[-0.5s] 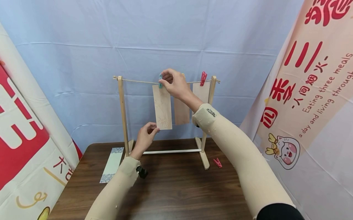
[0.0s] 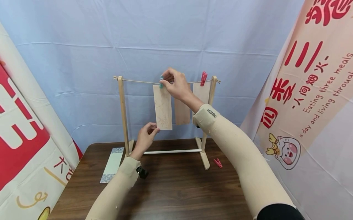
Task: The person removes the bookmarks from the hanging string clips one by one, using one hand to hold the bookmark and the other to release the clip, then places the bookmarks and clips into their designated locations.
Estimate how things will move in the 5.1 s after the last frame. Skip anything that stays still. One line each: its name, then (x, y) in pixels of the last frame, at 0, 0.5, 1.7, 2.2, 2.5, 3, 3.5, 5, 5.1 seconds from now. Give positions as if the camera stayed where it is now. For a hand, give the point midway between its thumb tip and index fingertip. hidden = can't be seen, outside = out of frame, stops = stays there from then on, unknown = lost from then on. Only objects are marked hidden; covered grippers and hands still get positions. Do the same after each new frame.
pale wooden bookmark: (163, 108) (163, 108) (161, 111) (159, 112) (159, 113) (157, 115) (156, 117) (151, 126) (151, 127)
blue clothespin: (162, 82) (163, 82) (162, 81) (161, 81) (162, 82) (163, 85) (165, 90) (175, 109) (176, 110)
left hand: (163, 128) (163, 128) (161, 132) (160, 132) (159, 133) (158, 135) (156, 137) (152, 147) (151, 148)
right hand: (165, 80) (166, 82) (166, 81) (165, 81) (166, 83) (166, 87) (168, 91) (178, 110) (179, 111)

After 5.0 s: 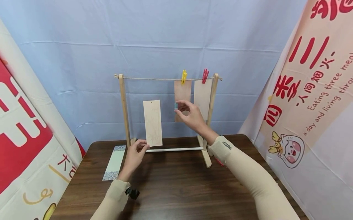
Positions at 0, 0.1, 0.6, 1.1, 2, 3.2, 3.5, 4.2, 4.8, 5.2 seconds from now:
pale wooden bookmark: (153, 123) (153, 124) (151, 127) (149, 130) (146, 138) (137, 149) (135, 151) (126, 155) (120, 158) (116, 158)
blue clothespin: (176, 106) (177, 108) (179, 114) (181, 118) (188, 127) (198, 137) (202, 139) (208, 144) (215, 147) (218, 148)
left hand: (153, 144) (153, 145) (151, 148) (149, 151) (145, 158) (134, 168) (132, 170) (123, 175) (117, 178) (112, 179)
right hand: (180, 107) (180, 108) (182, 115) (185, 119) (192, 127) (202, 137) (205, 140) (212, 144) (219, 147) (222, 149)

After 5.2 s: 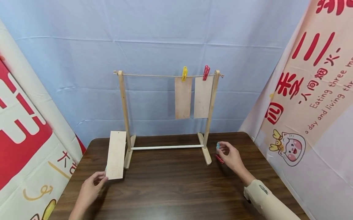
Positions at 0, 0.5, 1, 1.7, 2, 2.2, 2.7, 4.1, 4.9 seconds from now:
blue clothespin: (218, 146) (220, 147) (221, 149) (223, 149) (224, 150) (224, 150) (225, 152) (226, 155) (226, 155)
left hand: (112, 176) (108, 176) stops
right hand: (222, 147) (224, 148) (225, 148) (227, 149) (228, 150) (229, 150) (229, 151) (229, 154) (229, 155)

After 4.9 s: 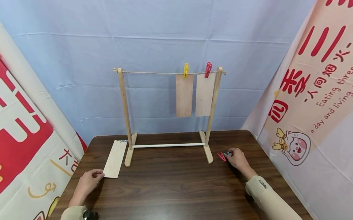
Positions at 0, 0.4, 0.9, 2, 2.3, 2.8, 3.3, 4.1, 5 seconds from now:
left hand: (108, 172) (107, 174) (108, 173) (110, 173) (110, 173) (110, 169) (114, 166) (122, 160) (131, 153)
right hand: (232, 153) (231, 153) (231, 153) (228, 146) (227, 144) (224, 141) (221, 138) (219, 135) (217, 132)

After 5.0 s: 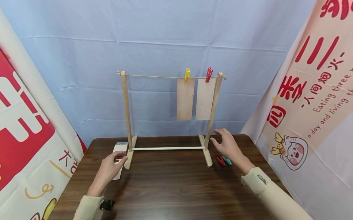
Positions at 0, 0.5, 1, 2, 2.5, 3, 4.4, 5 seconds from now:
left hand: (132, 154) (136, 151) (140, 149) (152, 141) (157, 138) (164, 137) (171, 127) (176, 124)
right hand: (216, 135) (215, 133) (213, 130) (209, 120) (206, 113) (204, 106) (198, 83) (196, 76)

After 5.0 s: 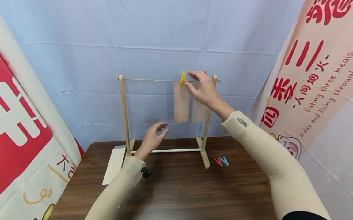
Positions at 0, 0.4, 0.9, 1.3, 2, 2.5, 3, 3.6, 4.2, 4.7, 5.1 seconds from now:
left hand: (173, 127) (176, 125) (178, 123) (180, 123) (181, 125) (180, 125) (180, 125) (178, 124) (177, 125) (176, 126) (175, 127)

